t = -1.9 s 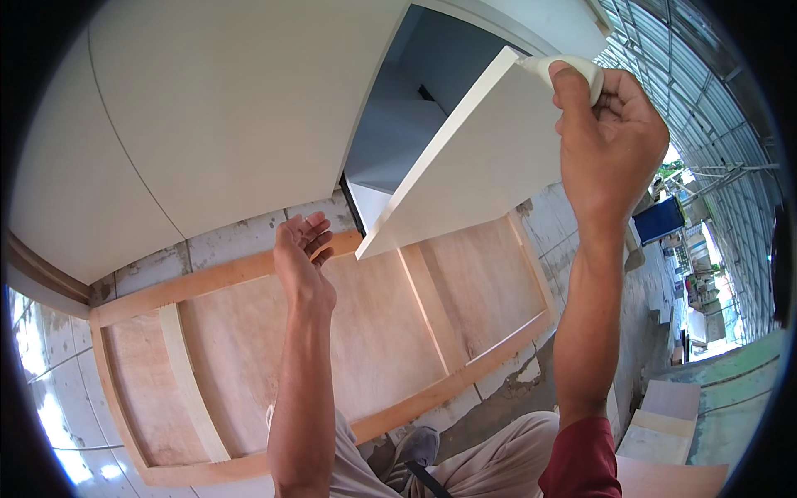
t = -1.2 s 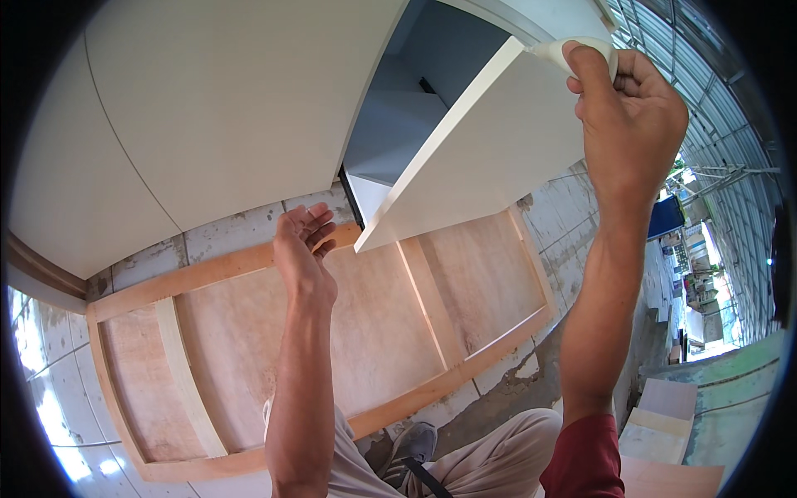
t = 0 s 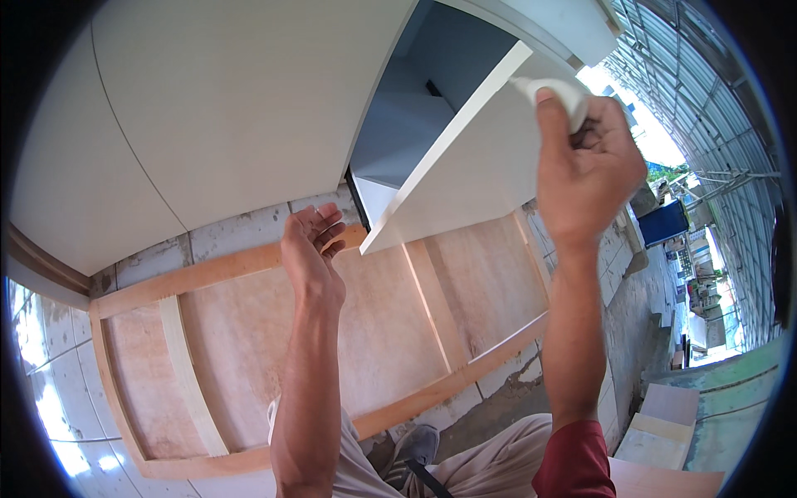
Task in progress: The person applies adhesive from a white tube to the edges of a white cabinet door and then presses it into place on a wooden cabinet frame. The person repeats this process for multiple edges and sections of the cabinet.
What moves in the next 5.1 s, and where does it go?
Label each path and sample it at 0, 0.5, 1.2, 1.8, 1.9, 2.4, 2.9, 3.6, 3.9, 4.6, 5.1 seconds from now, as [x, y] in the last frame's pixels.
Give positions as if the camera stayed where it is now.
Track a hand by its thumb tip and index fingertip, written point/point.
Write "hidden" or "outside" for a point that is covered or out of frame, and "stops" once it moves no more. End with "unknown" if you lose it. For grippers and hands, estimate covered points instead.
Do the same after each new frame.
small white glue bottle: [558, 98] [577, 78] [549, 100] [481, 162] [466, 173] [421, 208] [397, 229] [369, 260] [360, 267] [471, 280] [607, 268]
left hand: [304, 210]/[325, 208] [306, 209]/[329, 207] [306, 210]/[327, 207] [297, 211]/[318, 206] [294, 211]/[313, 207] [295, 180]/[333, 173] [356, 152]/[401, 169] [354, 157]/[391, 169] [358, 158]/[390, 172] [311, 187]/[334, 171] [518, 159]/[494, 99]
right hand: [538, 95]/[554, 116] [561, 71]/[575, 90] [533, 95]/[551, 115] [470, 162]/[490, 174] [455, 171]/[474, 185] [412, 206]/[428, 211] [389, 230]/[402, 230] [363, 259]/[372, 262] [354, 266]/[362, 268] [470, 281]/[472, 285] [609, 269]/[607, 271]

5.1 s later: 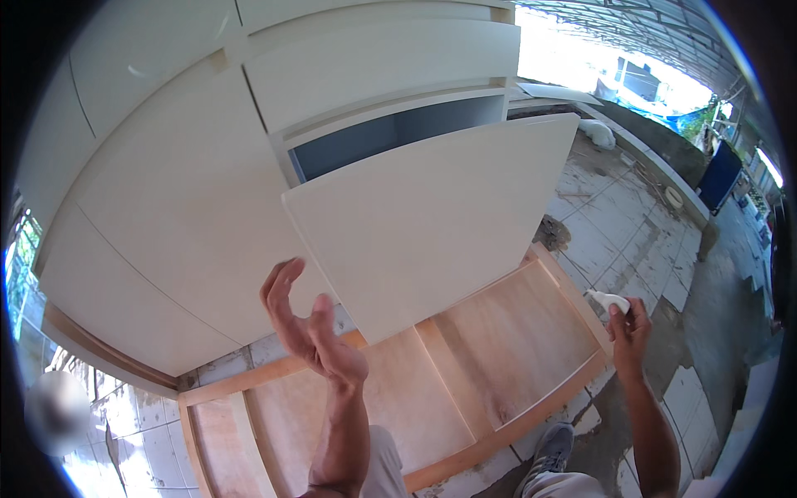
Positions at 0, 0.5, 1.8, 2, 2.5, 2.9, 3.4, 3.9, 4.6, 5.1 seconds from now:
small white glue bottle: [613, 303] [627, 196] [589, 128] [589, 124] [588, 121] [586, 121] [588, 121] [588, 122] [583, 131] [571, 171]
left hand: [321, 299]/[295, 260] [457, 191]/[435, 124] [395, 199]/[394, 167] [394, 191]/[395, 160] [391, 193]/[391, 159] [386, 195]/[387, 158] stops
right hand: [614, 304]/[616, 306] [630, 198]/[626, 197] [591, 132]/[589, 129] [589, 127]/[590, 124] [590, 125]/[590, 122] [586, 126]/[586, 123] [588, 126]/[590, 123] [588, 126]/[595, 127] [583, 136]/[585, 134] [569, 175]/[571, 170]

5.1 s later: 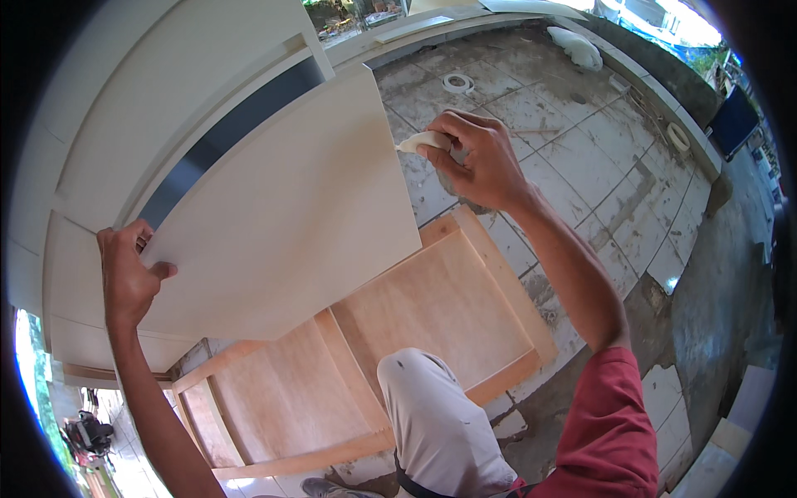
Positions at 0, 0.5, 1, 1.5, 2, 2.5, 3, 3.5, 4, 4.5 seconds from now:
small white glue bottle: [427, 142] [426, 127] [422, 73] [422, 69] [420, 65] [419, 74] [423, 91] [424, 66] [419, 69] [420, 102]
right hand: [422, 150]/[430, 139] [428, 133]/[438, 123] [416, 83]/[424, 61] [432, 82]/[437, 54] [434, 71]/[440, 55] [420, 82]/[419, 63] [423, 98]/[426, 79] [436, 68]/[451, 60] [421, 73]/[438, 67] [420, 110]/[422, 90]

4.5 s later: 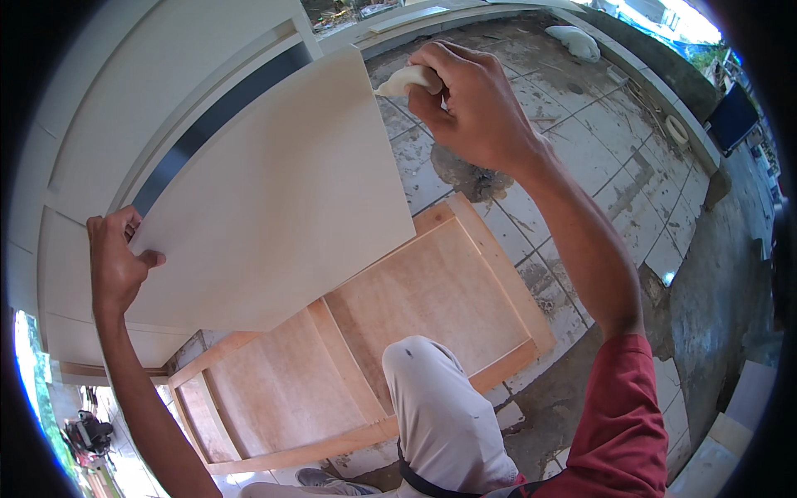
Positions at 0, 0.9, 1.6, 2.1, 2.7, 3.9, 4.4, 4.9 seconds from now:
small white glue bottle: [411, 81] [416, 142] [422, 194] [426, 223] [426, 238] [540, 309] [592, 344] [598, 359]
shallow white drawer: [147, 67] [147, 67] [147, 67] [147, 67] [147, 67] [147, 67] [147, 67] [126, 110]
left hand: [151, 261]/[136, 236] [154, 261]/[139, 239] [146, 256]/[131, 231] [142, 259]/[130, 238] [147, 260]/[132, 239] [51, 219]/[62, 213] [67, 148]/[77, 190] [72, 133]/[77, 179]
right hand: [411, 89]/[413, 69] [422, 147]/[424, 134] [427, 201]/[429, 193] [430, 229]/[433, 224] [431, 245]/[429, 237] [546, 315]/[542, 311] [598, 351]/[587, 341] [605, 367]/[597, 360]

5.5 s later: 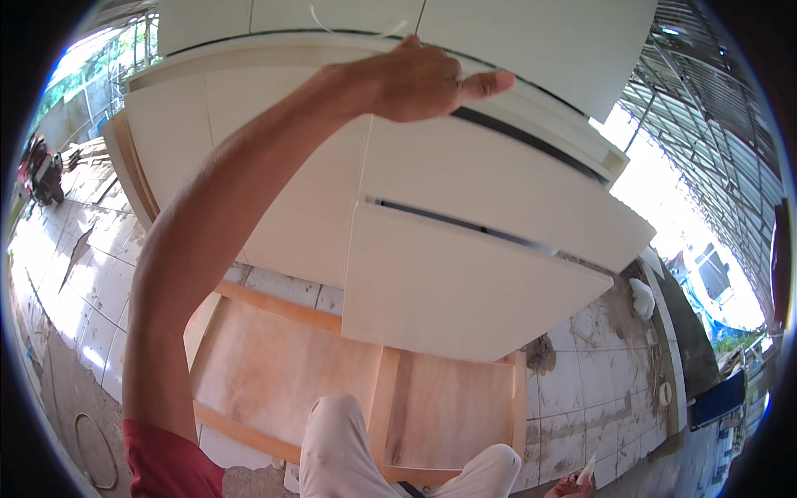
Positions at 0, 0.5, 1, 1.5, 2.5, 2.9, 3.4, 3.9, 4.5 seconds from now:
small white glue bottle: [585, 476] [564, 390] [425, 350] [372, 343] [306, 158] [301, 159] [308, 148] [314, 131] [319, 142]
shallow white drawer: [511, 189] [533, 224] [533, 224] [533, 224] [533, 224] [501, 217] [493, 216] stops
left hand: [511, 87]/[414, 111] [400, 302]/[414, 273] [423, 371]/[410, 361] [379, 342]/[353, 331] [315, 171]/[301, 152] [314, 169]/[304, 148] [323, 160]/[304, 132] [330, 138]/[308, 127] [334, 149]/[310, 137]
right hand: [589, 484]/[586, 479] [562, 401]/[567, 393] [413, 371]/[436, 372] [370, 386]/[397, 356] [546, 213]/[568, 169] [535, 222]/[546, 190] [535, 232]/[550, 200] [531, 228]/[548, 199] [530, 227]/[546, 196]

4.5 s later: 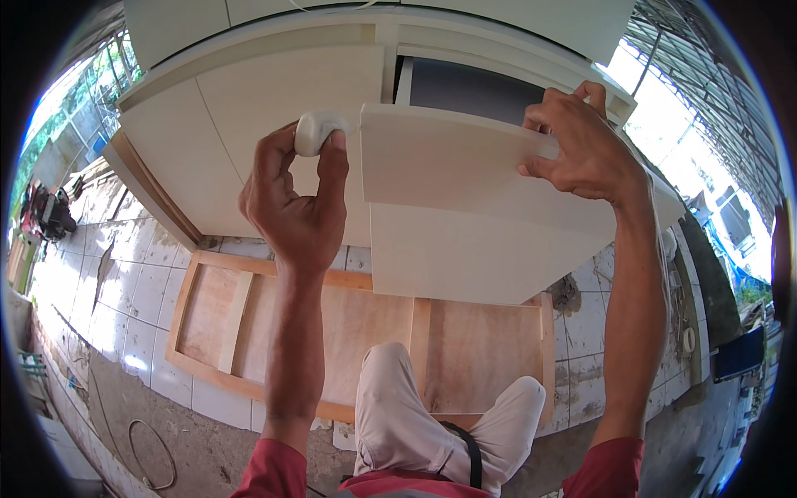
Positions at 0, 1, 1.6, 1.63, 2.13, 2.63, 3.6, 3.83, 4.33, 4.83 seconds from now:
small white glue bottle: [320, 131] [320, 128] [317, 100] [317, 101] [310, 115] [315, 114] [327, 116] [308, 128] [315, 113] [321, 131]
left hand: [335, 134]/[311, 128] [335, 129]/[312, 123] [332, 107]/[313, 105] [331, 108]/[312, 105] [326, 120]/[305, 110] [330, 118]/[310, 110] [337, 119]/[317, 113] [325, 127]/[304, 120] [332, 119]/[311, 111] [335, 135]/[315, 129]
right hand: [533, 179]/[547, 147] [527, 176]/[544, 145] [528, 175]/[544, 143] [529, 175]/[544, 143] [531, 176]/[544, 145] [530, 176]/[546, 146] [531, 181]/[544, 147] [532, 183]/[546, 149] [528, 162]/[555, 147] [529, 175]/[543, 143]

